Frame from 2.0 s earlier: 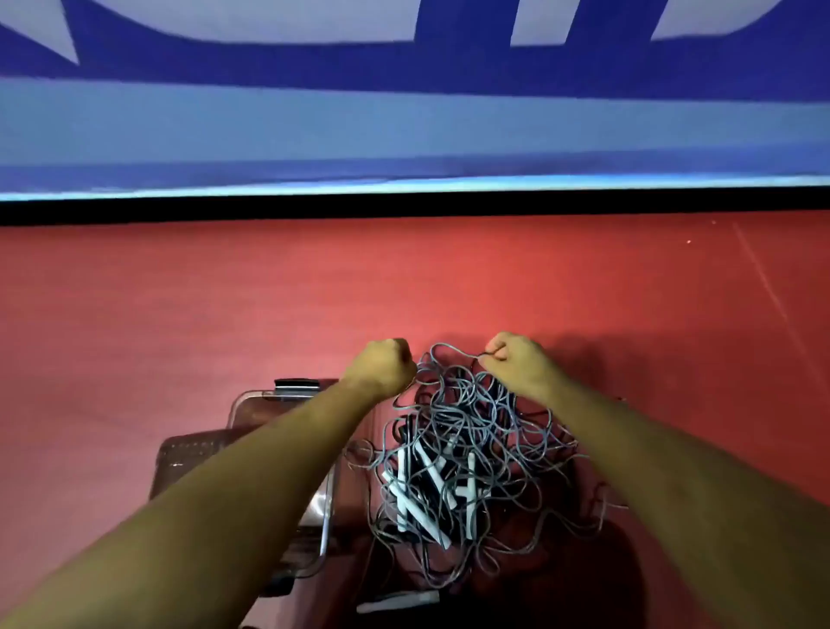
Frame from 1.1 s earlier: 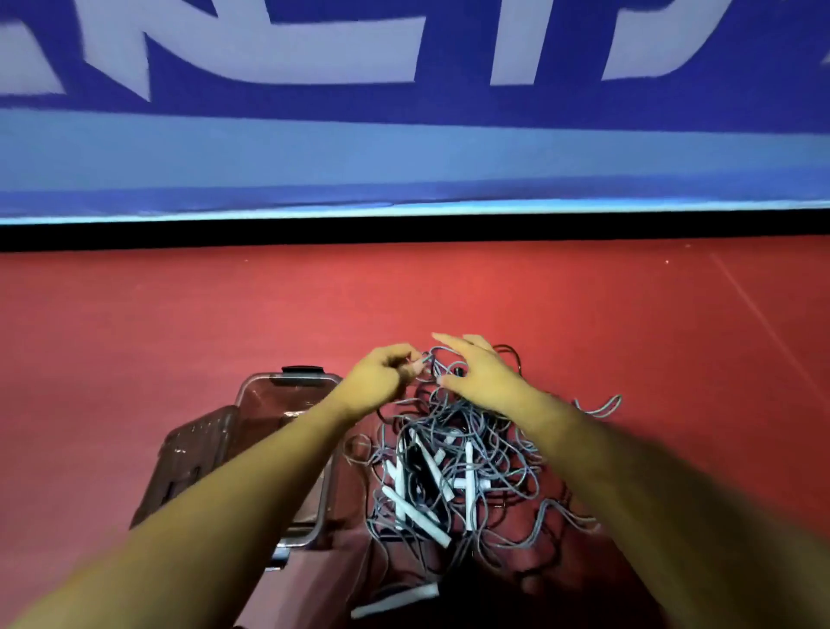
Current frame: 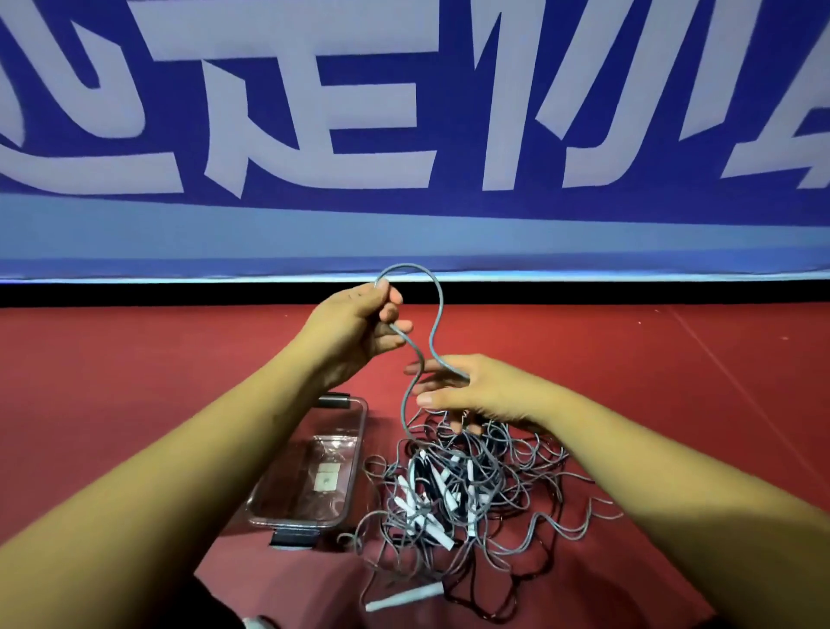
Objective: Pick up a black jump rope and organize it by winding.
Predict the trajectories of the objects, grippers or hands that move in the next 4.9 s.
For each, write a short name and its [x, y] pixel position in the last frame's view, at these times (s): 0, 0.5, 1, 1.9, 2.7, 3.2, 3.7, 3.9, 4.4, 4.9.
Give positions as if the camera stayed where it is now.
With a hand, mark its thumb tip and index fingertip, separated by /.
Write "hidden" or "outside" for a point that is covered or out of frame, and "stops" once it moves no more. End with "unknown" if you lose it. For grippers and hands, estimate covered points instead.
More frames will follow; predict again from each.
jump rope with black handles and gray cord: [437, 311] [439, 326] [437, 342] [424, 361] [410, 367] [419, 359] [439, 314] [429, 330] [408, 319] [410, 355]
left hand: [388, 279]/[400, 298] [436, 407]/[437, 418] [422, 342]/[431, 363] [425, 361]/[417, 383] [414, 359]/[409, 381] [402, 355]/[383, 379] [356, 390]/[338, 409] [348, 357]/[340, 381] [385, 356]/[363, 376] [405, 352]/[387, 381]
right hand: [419, 404]/[404, 377] [455, 309]/[443, 312] [469, 357]/[480, 293] [412, 389]/[417, 357] [406, 365]/[416, 388] [473, 366]/[472, 310] [532, 260]/[525, 273] [517, 339]/[512, 346] [460, 298]/[455, 316] [431, 359]/[430, 309]

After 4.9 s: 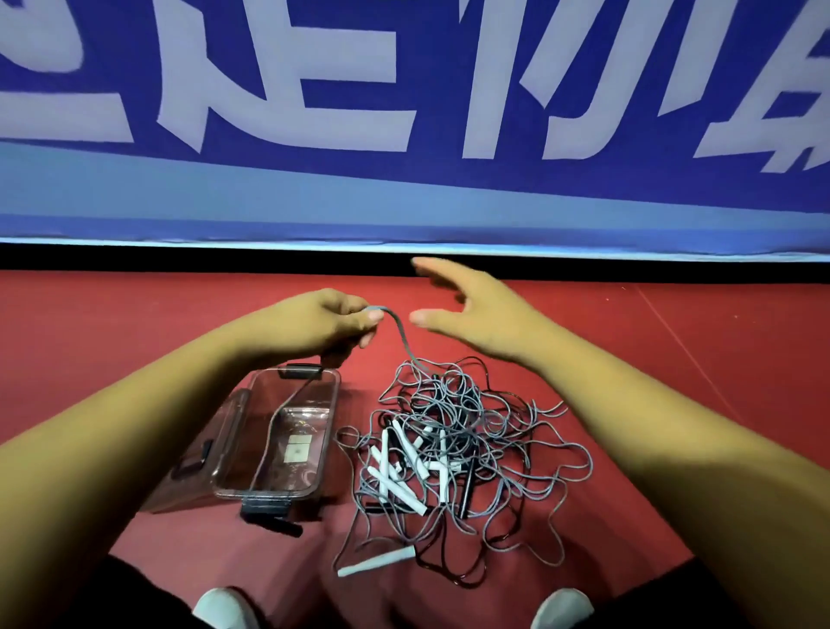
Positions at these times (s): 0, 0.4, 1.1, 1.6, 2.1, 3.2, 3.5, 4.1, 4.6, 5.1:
jump rope with black handles and gray cord: [389, 314] [385, 287] [372, 317] [363, 258] [370, 284] [369, 270] [250, 237] [355, 259] [338, 260] [311, 235]
left hand: [384, 311]/[365, 341] [344, 353]/[323, 365] [372, 324]/[358, 347] [361, 296]/[342, 305] [383, 313]/[384, 318] [376, 299]/[367, 305] [274, 259]/[272, 262] [372, 285]/[365, 290] [347, 287]/[351, 283] [335, 250]/[322, 258]
right hand: [412, 319]/[411, 267] [453, 257]/[449, 273] [392, 332]/[391, 304] [452, 289]/[449, 311] [399, 340]/[393, 363] [418, 319]/[424, 339] [470, 354]/[473, 375] [418, 327]/[418, 351] [433, 327]/[429, 347] [443, 327]/[450, 349]

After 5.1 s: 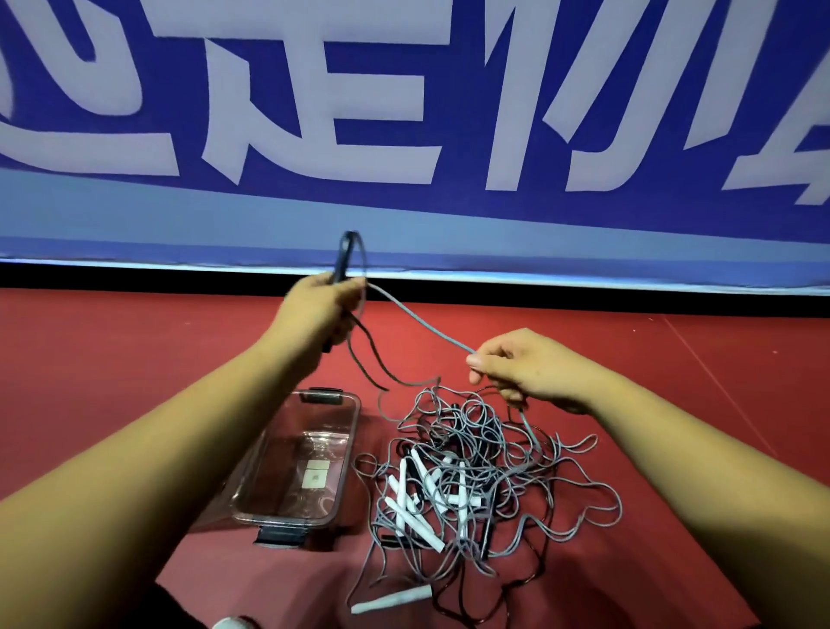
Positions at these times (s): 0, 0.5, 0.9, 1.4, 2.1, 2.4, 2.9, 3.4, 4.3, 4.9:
jump rope with black handles and gray cord: [341, 268] [379, 296] [374, 279] [345, 282] [294, 283] [430, 328] [307, 272] [382, 279] [315, 267] [396, 284]
left hand: [362, 283]/[351, 290] [393, 316]/[394, 318] [394, 293]/[377, 303] [358, 301]/[360, 302] [310, 305]/[311, 304] [438, 351]/[441, 359] [326, 287]/[326, 292] [399, 304]/[390, 308] [332, 279]/[327, 287] [411, 302]/[408, 307]
right hand: [467, 360]/[473, 383] [454, 362]/[450, 380] [458, 346]/[460, 363] [463, 348]/[464, 367] [492, 365]/[505, 386] [434, 339]/[438, 366] [499, 365]/[483, 376] [464, 342]/[468, 363] [501, 386]/[511, 403] [459, 339]/[464, 359]

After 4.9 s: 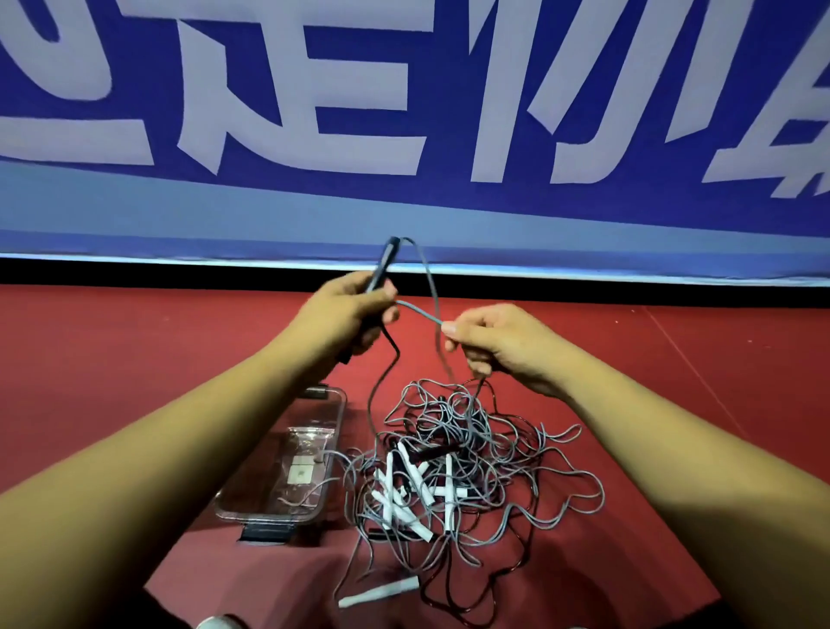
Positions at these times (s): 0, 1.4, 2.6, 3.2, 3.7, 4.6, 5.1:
jump rope with black handles and gray cord: [379, 275] [417, 382] [324, 277] [330, 277] [364, 281] [381, 334] [419, 331]
left hand: [394, 294]/[391, 299] [427, 396]/[465, 373] [345, 265]/[356, 269] [348, 255]/[361, 267] [372, 307]/[371, 298] [387, 383]/[373, 365] [417, 375]/[425, 359]
right hand: [443, 331]/[448, 351] [451, 326]/[439, 337] [410, 352]/[401, 368] [364, 383]/[351, 397] [425, 354]/[418, 366] [466, 326]/[492, 336] [473, 299]/[469, 312]

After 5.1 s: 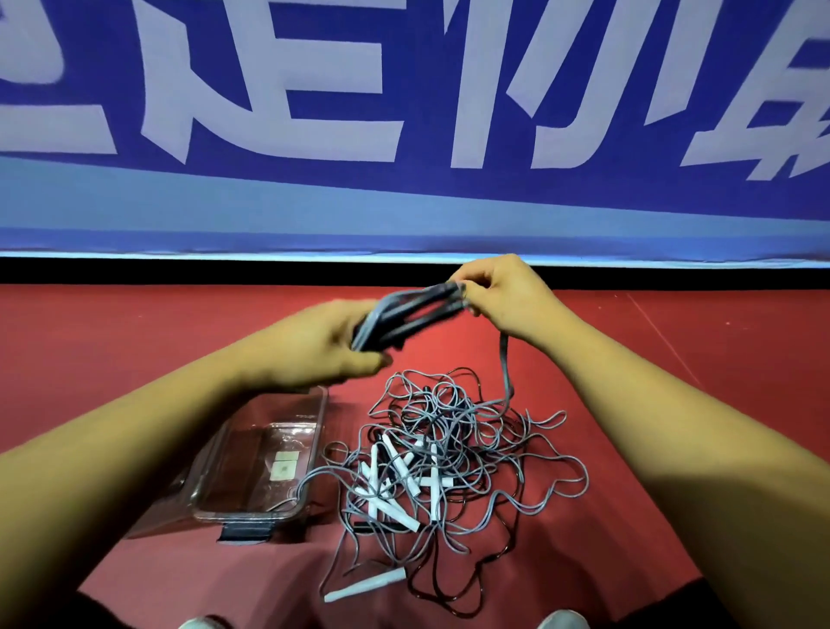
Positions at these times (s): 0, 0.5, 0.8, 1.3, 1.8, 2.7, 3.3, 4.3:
jump rope with black handles and gray cord: [392, 320] [266, 272] [294, 299] [410, 406] [366, 286] [344, 367] [402, 345] [388, 381]
left hand: [390, 367]/[397, 350] [279, 306]/[278, 301] [281, 320]/[286, 325] [421, 450]/[369, 413] [382, 316]/[367, 306] [334, 390]/[328, 368] [419, 378]/[416, 342] [404, 412]/[360, 387]
right hand: [448, 286]/[444, 300] [389, 359]/[383, 385] [351, 377]/[372, 384] [438, 304]/[440, 314] [409, 340]/[405, 359] [391, 327]/[398, 344] [445, 328]/[441, 336] [382, 348]/[393, 354]

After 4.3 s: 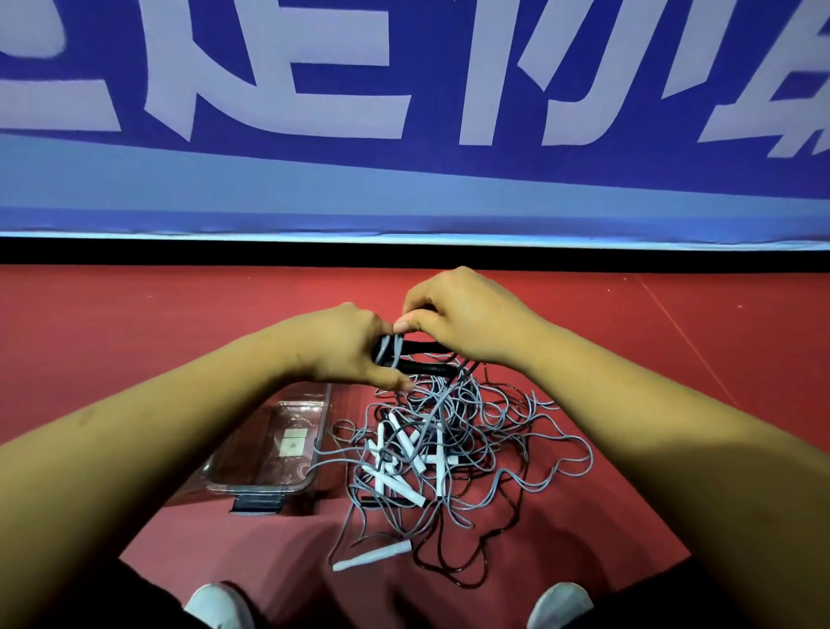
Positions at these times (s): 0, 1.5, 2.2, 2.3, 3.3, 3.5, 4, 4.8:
jump rope with black handles and gray cord: [397, 354] [397, 359] [360, 266] [348, 268] [392, 291] [383, 282] [360, 286] [404, 321]
left hand: [412, 386]/[369, 360] [410, 388]/[381, 367] [378, 278]/[381, 267] [369, 286]/[357, 267] [410, 304]/[426, 269] [402, 289]/[402, 291] [359, 301]/[360, 267] [428, 344]/[403, 330]
right hand: [390, 321]/[402, 328] [398, 325]/[411, 324] [404, 331]/[415, 345] [398, 330]/[410, 337] [416, 319]/[409, 334] [407, 320]/[397, 341] [394, 330]/[426, 341] [447, 312]/[431, 317]

